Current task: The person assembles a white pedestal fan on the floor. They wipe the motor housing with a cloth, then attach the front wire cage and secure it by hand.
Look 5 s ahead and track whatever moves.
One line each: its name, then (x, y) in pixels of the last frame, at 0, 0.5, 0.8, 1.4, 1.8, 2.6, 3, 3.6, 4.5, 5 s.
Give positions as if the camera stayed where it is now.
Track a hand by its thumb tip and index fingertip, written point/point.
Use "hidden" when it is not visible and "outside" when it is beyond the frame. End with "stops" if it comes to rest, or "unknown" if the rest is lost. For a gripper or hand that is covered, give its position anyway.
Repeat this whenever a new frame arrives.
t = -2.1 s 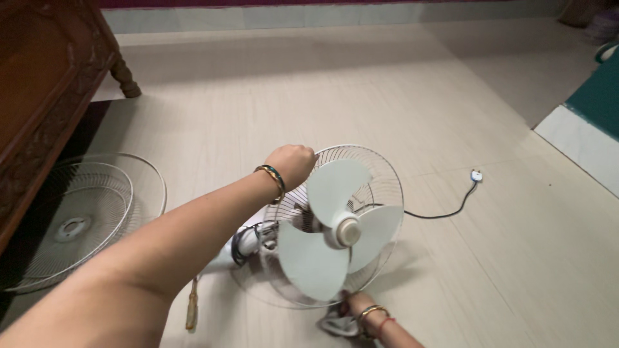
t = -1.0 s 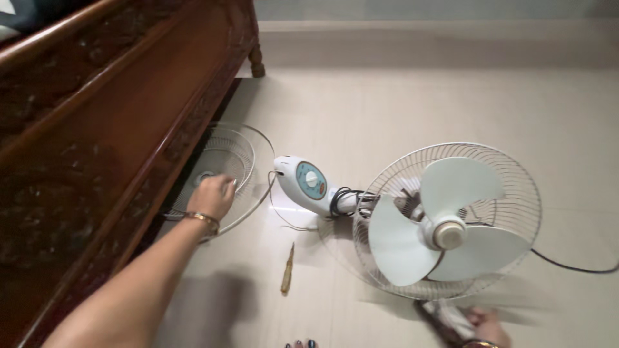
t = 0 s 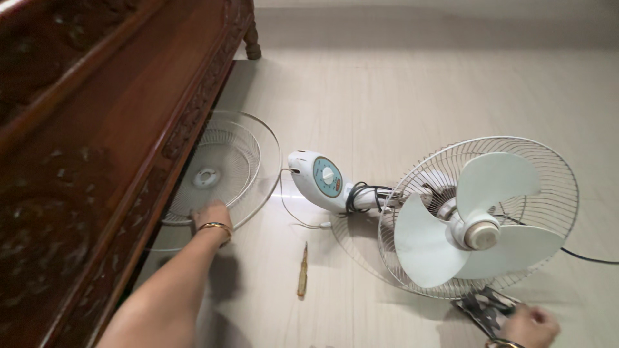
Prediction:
white front wire cage: (206, 176) (209, 176) (214, 156) (247, 115) (237, 50) (544, 64) (583, 205) (454, 204) (445, 216) (440, 217)
left hand: (220, 216)/(219, 209) (226, 198)/(227, 195) (228, 164)/(229, 162) (195, 72)/(199, 72) (188, 9)/(201, 12) (412, 16)/(433, 22) (475, 144)/(483, 155) (363, 190)/(372, 183) (355, 198)/(360, 191) (353, 197)/(363, 178)
right hand: (522, 305)/(536, 310) (498, 293)/(515, 293) (485, 284)/(500, 275) (468, 299)/(471, 291) (477, 308)/(480, 299) (572, 285)/(566, 268) outside/(605, 258) (536, 259)/(515, 249) (517, 271)/(524, 264) (507, 274)/(514, 264)

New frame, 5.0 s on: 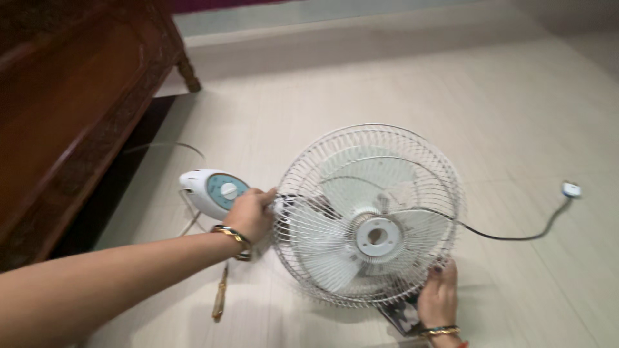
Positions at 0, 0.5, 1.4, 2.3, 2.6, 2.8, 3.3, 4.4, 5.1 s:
white front wire cage: (372, 220) (367, 214) (366, 218) (365, 223) (367, 242) (355, 274) (341, 300) (350, 299) (361, 281)
grey patterned cloth: (403, 311) (403, 311) (437, 296) (428, 289) (450, 292) (458, 283) (487, 254) (369, 145) (462, 183)
left hand: (267, 210)/(276, 190) (272, 208)/(268, 216) (274, 202)/(270, 210) (318, 225)/(276, 183) (286, 222)/(257, 214) (276, 288)/(281, 240) (234, 310)/(234, 295) (253, 312)/(250, 280) (272, 297)/(269, 260)
right hand: (433, 267)/(442, 257) (437, 264)/(443, 257) (434, 283)/(426, 281) (436, 274)/(430, 264) (462, 286)/(458, 275) (462, 288)/(454, 282) (487, 249)/(496, 241) (391, 171)/(382, 161) (483, 204)/(486, 193)

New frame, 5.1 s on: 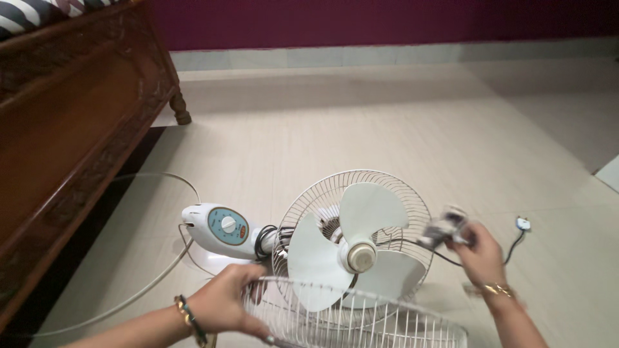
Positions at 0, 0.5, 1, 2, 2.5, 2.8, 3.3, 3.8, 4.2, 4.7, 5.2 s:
white front wire cage: (353, 319) (368, 272) (360, 264) (356, 263) (359, 260) (361, 258) (358, 257) (360, 256) (358, 258) (356, 257) (361, 255)
grey patterned cloth: (443, 229) (454, 304) (454, 304) (454, 304) (454, 304) (454, 304) (454, 304) (454, 304) (454, 304) (454, 304) (474, 304)
left hand: (267, 337)/(263, 299) (330, 244)/(310, 227) (325, 219)/(305, 188) (312, 258)/(287, 198) (321, 242)/(299, 195) (327, 234)/(313, 192) (323, 240)/(311, 193) (321, 239)/(312, 195) stops
right hand: (457, 242)/(458, 233) (416, 307)/(423, 298) (396, 308)/(410, 296) (396, 300)/(423, 298) (401, 297)/(424, 295) (402, 295)/(424, 296) (398, 296)/(421, 298) (400, 295)/(423, 296) (397, 296)/(419, 298) (399, 298)/(418, 297) (474, 296)/(484, 297)

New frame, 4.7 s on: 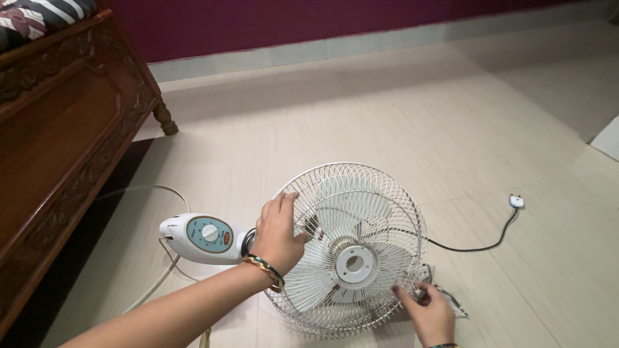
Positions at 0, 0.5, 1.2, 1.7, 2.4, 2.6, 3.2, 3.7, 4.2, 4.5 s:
white front wire cage: (349, 253) (351, 252) (352, 250) (350, 250) (351, 249) (350, 249) (351, 249) (353, 247) (382, 249) (392, 251)
grey patterned cloth: (435, 295) (468, 294) (484, 306) stops
left hand: (304, 238)/(295, 193) (305, 239)/(296, 194) (306, 236)/(251, 216) (300, 237)/(266, 223) (303, 236)/(261, 206) (302, 237)/(260, 206) (299, 241)/(260, 209) (253, 308)/(242, 243) outside/(92, 327) outside/(96, 321)
right hand: (398, 291)/(418, 288) (475, 283)/(485, 283) (404, 289)/(404, 281) (404, 287)/(405, 279) (403, 283)/(406, 276) (402, 284)/(404, 278) (405, 282)/(395, 285) (407, 282)/(398, 283) (416, 273)/(403, 276) (420, 273)/(405, 278)

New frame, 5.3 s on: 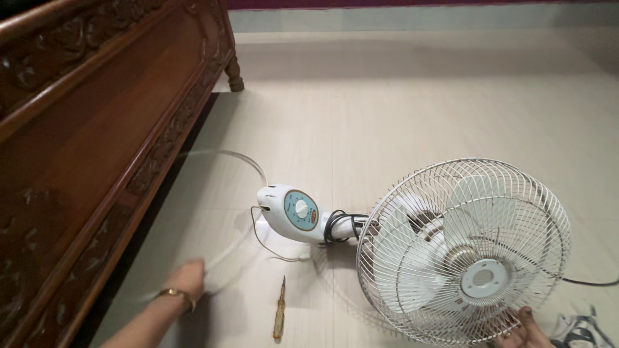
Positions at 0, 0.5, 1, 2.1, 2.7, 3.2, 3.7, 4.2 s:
white front wire cage: (471, 258) (464, 258) (453, 254) (443, 251) (443, 250) (442, 250) (442, 250) (449, 252)
white plastic rim ring: (198, 222) (244, 130) (371, 149) (451, 207) (452, 215) (465, 226) (480, 230) (471, 230)
left hand: (199, 271)/(200, 271) (227, 157)/(224, 151) (274, 155)/(276, 149) (361, 230)/(370, 233) (348, 213)/(347, 207) (355, 231)/(361, 220) (351, 234)/(360, 213) (345, 239)/(354, 202)
right hand: (522, 296)/(490, 296) (520, 295)/(492, 297) (513, 294)/(493, 294) (507, 300)/(490, 295) (509, 300)/(490, 293) (511, 299)/(488, 292) (509, 298)/(487, 293) (503, 295)/(481, 291)

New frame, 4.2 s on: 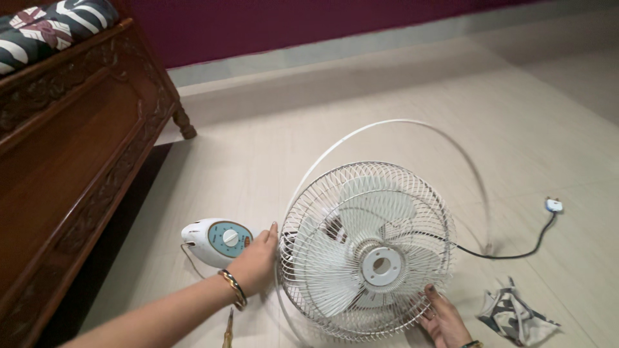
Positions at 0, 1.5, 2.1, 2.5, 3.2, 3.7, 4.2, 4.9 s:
white plastic rim ring: (383, 230) (387, 232) (393, 231) (389, 233) stops
left hand: (268, 258)/(274, 222) (326, 263)/(279, 197) (324, 266)/(296, 180) (321, 267)/(293, 180) (316, 260)/(303, 179) stops
right hand: (431, 287)/(419, 288) (428, 286)/(417, 286) (428, 285)/(421, 283) (422, 287)/(415, 284) (425, 284)/(417, 287) (423, 285)/(416, 286) (424, 285)/(416, 286) (437, 277)/(461, 269)

